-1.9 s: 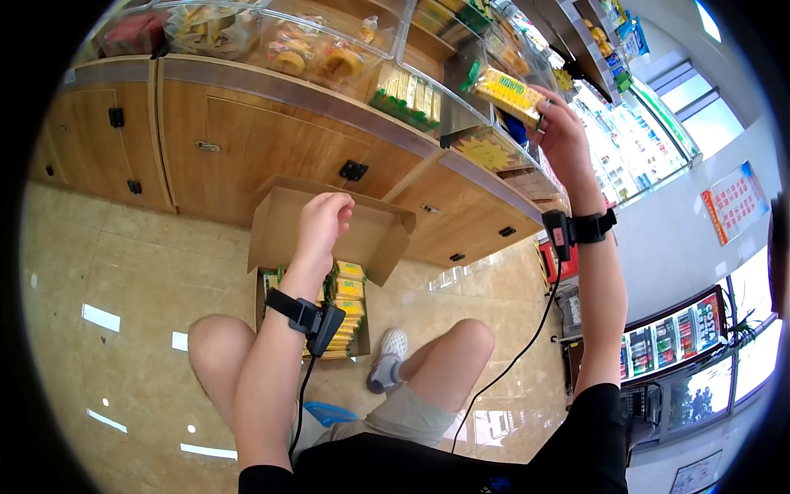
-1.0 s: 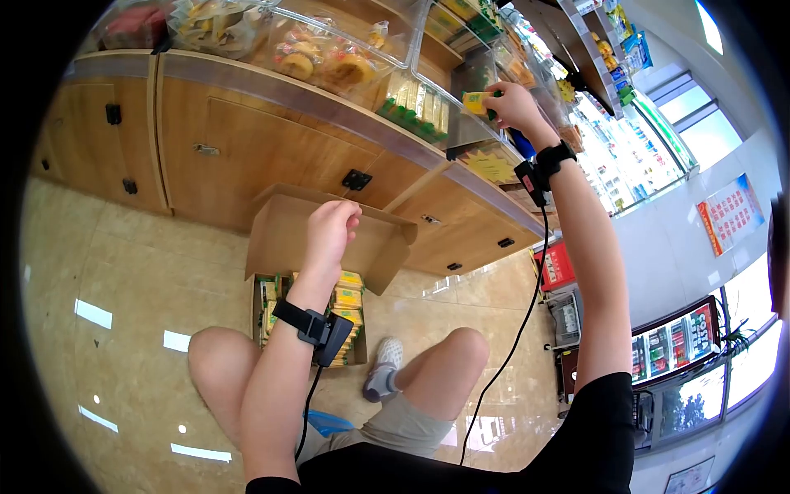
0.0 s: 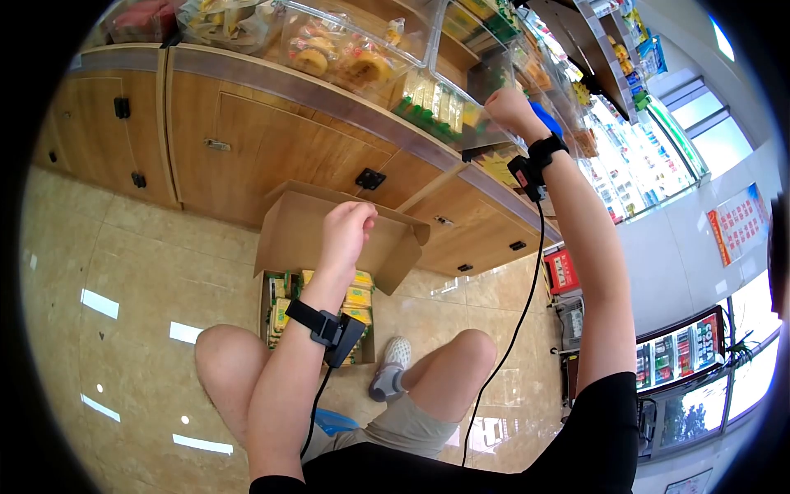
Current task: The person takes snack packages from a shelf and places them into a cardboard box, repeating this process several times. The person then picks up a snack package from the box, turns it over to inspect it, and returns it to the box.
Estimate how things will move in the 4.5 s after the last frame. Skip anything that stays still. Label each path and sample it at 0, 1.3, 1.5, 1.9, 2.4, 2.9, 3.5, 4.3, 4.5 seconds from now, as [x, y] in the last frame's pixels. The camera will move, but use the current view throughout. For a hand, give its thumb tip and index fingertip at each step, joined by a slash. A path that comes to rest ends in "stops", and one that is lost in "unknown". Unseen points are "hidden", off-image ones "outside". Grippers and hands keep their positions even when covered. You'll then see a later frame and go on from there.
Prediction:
left hand: [370, 208]/[374, 210] [373, 211]/[377, 213] [370, 211]/[375, 213] [373, 209]/[377, 212] [374, 211]/[378, 214] [373, 216]/[377, 218] [362, 223]/[366, 225] [365, 232]/[366, 234] [366, 241]/[366, 242]
right hand: [483, 121]/[491, 117] [469, 112]/[466, 119] [467, 104]/[465, 112] [461, 98]/[455, 108] [460, 98]/[451, 112] [479, 81]/[472, 92] [524, 134]/[511, 139] [456, 228]/[447, 235] [445, 235]/[438, 243]

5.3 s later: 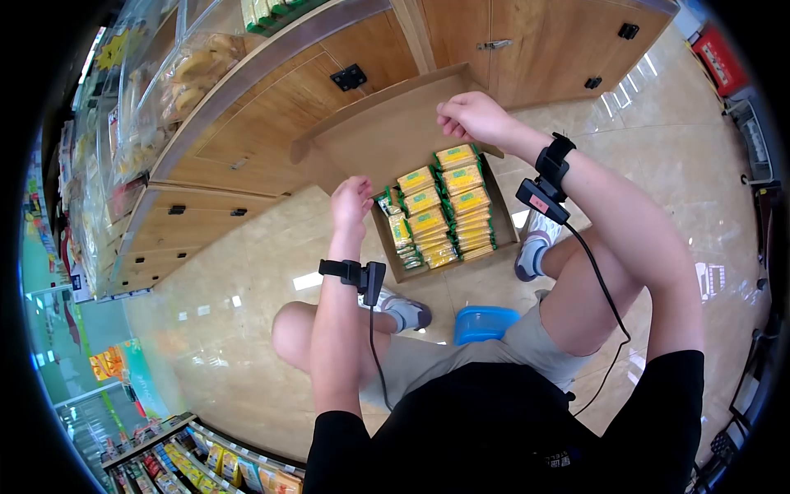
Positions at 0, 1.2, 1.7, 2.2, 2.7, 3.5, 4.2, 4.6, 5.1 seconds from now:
yellow and green cracker pack: [416, 180] [416, 180] [416, 180] [416, 180] [412, 180] [397, 160] [376, 150] [370, 153] [361, 148]
left hand: [359, 177]/[365, 177] [394, 202]/[395, 207] [401, 197]/[398, 195] [402, 196]/[398, 193] [393, 192]/[393, 192] [370, 173]/[373, 173] [331, 159]/[340, 156] [318, 165]/[330, 159] [306, 159]/[315, 152]
right hand: [440, 109]/[443, 124] [441, 115]/[443, 129] [445, 117]/[450, 133] [440, 119]/[447, 134] [433, 120]/[440, 134] [423, 120]/[431, 134] [405, 117]/[415, 136] [389, 132]/[393, 143] [377, 129]/[369, 135]

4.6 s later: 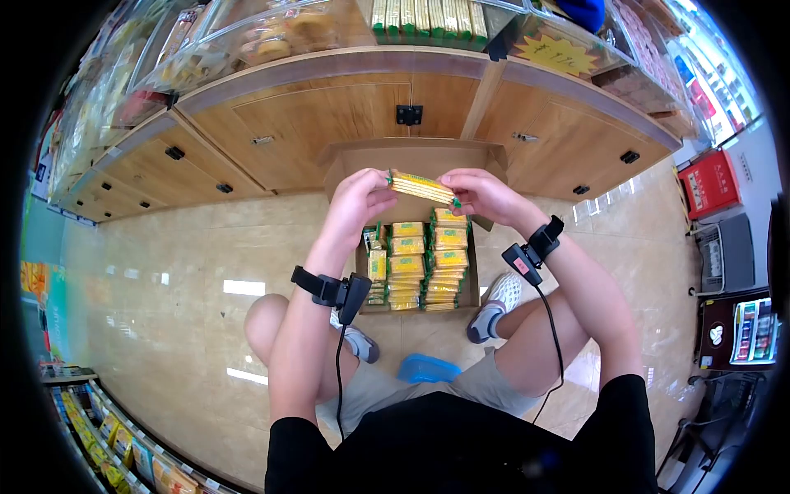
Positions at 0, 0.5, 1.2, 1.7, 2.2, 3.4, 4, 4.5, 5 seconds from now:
yellow and green cracker pack: [422, 188] [418, 180] [416, 188] [424, 162] [411, 24] outside outside outside outside
left hand: [380, 177]/[390, 177] [374, 167]/[381, 165] [378, 165]/[388, 161] [367, 160]/[377, 160] [349, 153]/[361, 152] [334, 133]/[345, 132] stops
right hand: [447, 177]/[443, 187] [448, 172]/[434, 173] [440, 180]/[423, 165] [454, 152]/[439, 132] outside outside outside outside outside

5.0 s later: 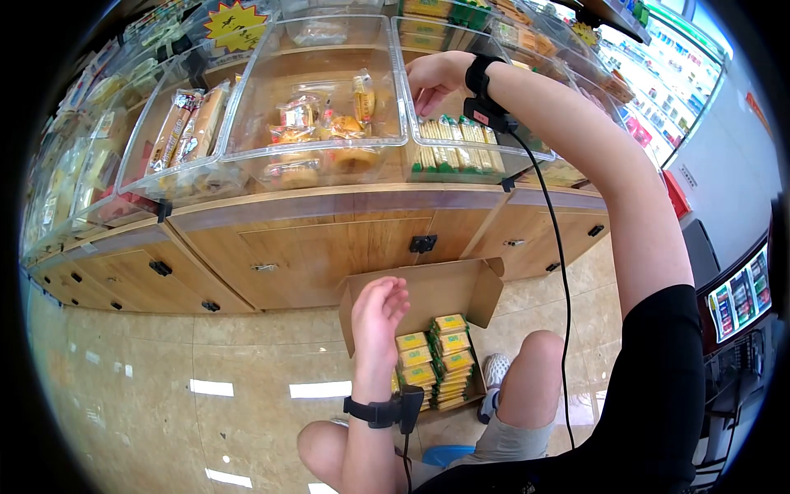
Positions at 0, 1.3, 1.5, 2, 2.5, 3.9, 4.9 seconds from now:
left hand: [385, 284]/[394, 281] [391, 286]/[400, 283] [390, 289]/[399, 285] [387, 298]/[395, 294] [402, 306]/[410, 303] [406, 310]/[410, 309] [380, 348]/[379, 351]
right hand: [403, 103]/[403, 99] [413, 86]/[423, 89] [417, 74]/[433, 82] [441, 43]/[460, 57] [501, 86]/[513, 104] [490, 278]/[496, 286] [475, 291]/[479, 301]

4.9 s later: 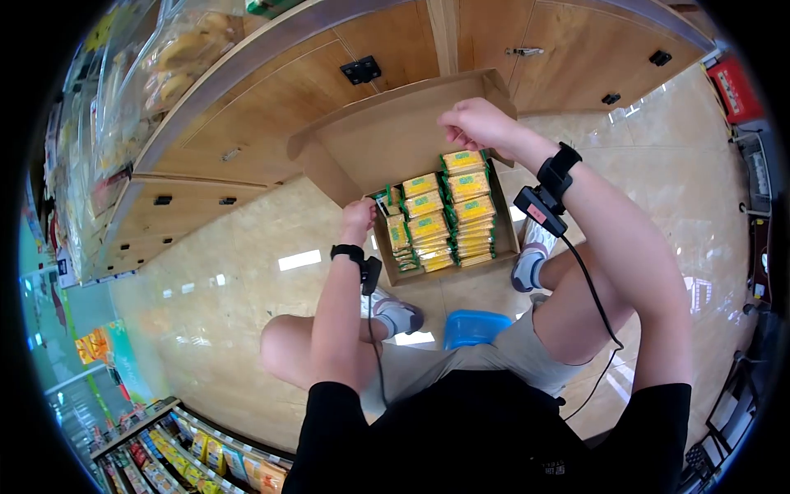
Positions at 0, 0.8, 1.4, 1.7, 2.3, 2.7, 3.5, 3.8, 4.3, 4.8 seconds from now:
yellow and green cracker pack: [394, 195] [394, 195] [394, 197] [392, 196] [386, 181] [390, 171] [397, 164] [400, 159] [393, 156] [402, 121]
left hand: [373, 200]/[372, 204] [389, 201]/[386, 204] [391, 203]/[388, 207] [387, 199]/[385, 202] [369, 181]/[373, 184] [356, 172]/[364, 175] [340, 167]/[357, 168] [345, 163]/[358, 160] [330, 154]/[341, 150] [292, 149]/[306, 143]
right hand: [441, 119]/[451, 134] [459, 114]/[468, 128] [463, 117]/[471, 129] [457, 115]/[465, 129] [443, 115]/[453, 129] [431, 130]/[442, 141] [403, 158]/[398, 148] [400, 155]/[397, 143] [390, 153]/[382, 134] [401, 114]/[391, 98]

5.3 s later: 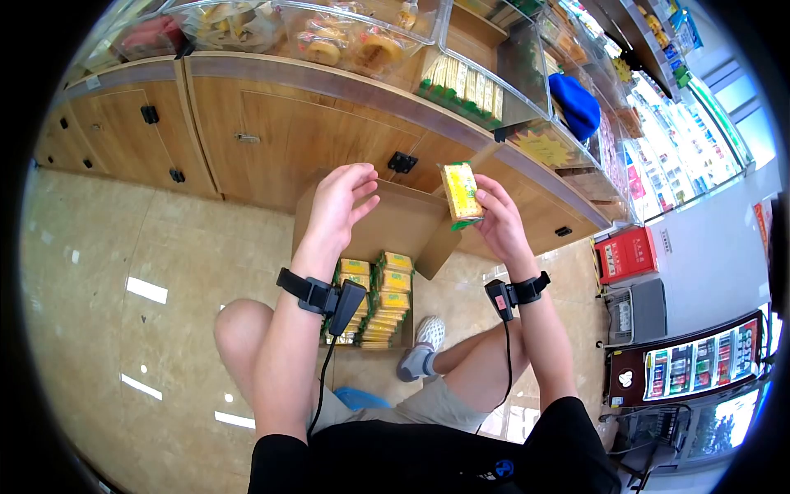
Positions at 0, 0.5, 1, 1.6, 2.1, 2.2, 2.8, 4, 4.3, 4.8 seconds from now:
yellow and green cracker pack: [460, 194] [506, 131] [523, 58] [488, 35] [464, 34] [460, 35] [451, 40] stops
left hand: [367, 166]/[367, 168] [351, 163]/[355, 162] [350, 161]/[353, 161] [352, 152]/[353, 152] [360, 153]/[362, 154] [359, 154]/[360, 153] unknown
right hand: [483, 194]/[473, 179] [530, 125]/[515, 113] [549, 46]/[529, 44] [494, 21]/[501, 33] [464, 22]/[472, 29] [459, 25]/[465, 29] [446, 32]/[453, 38] [475, 36]/[473, 41] [490, 28]/[487, 34] [528, 29]/[521, 38]

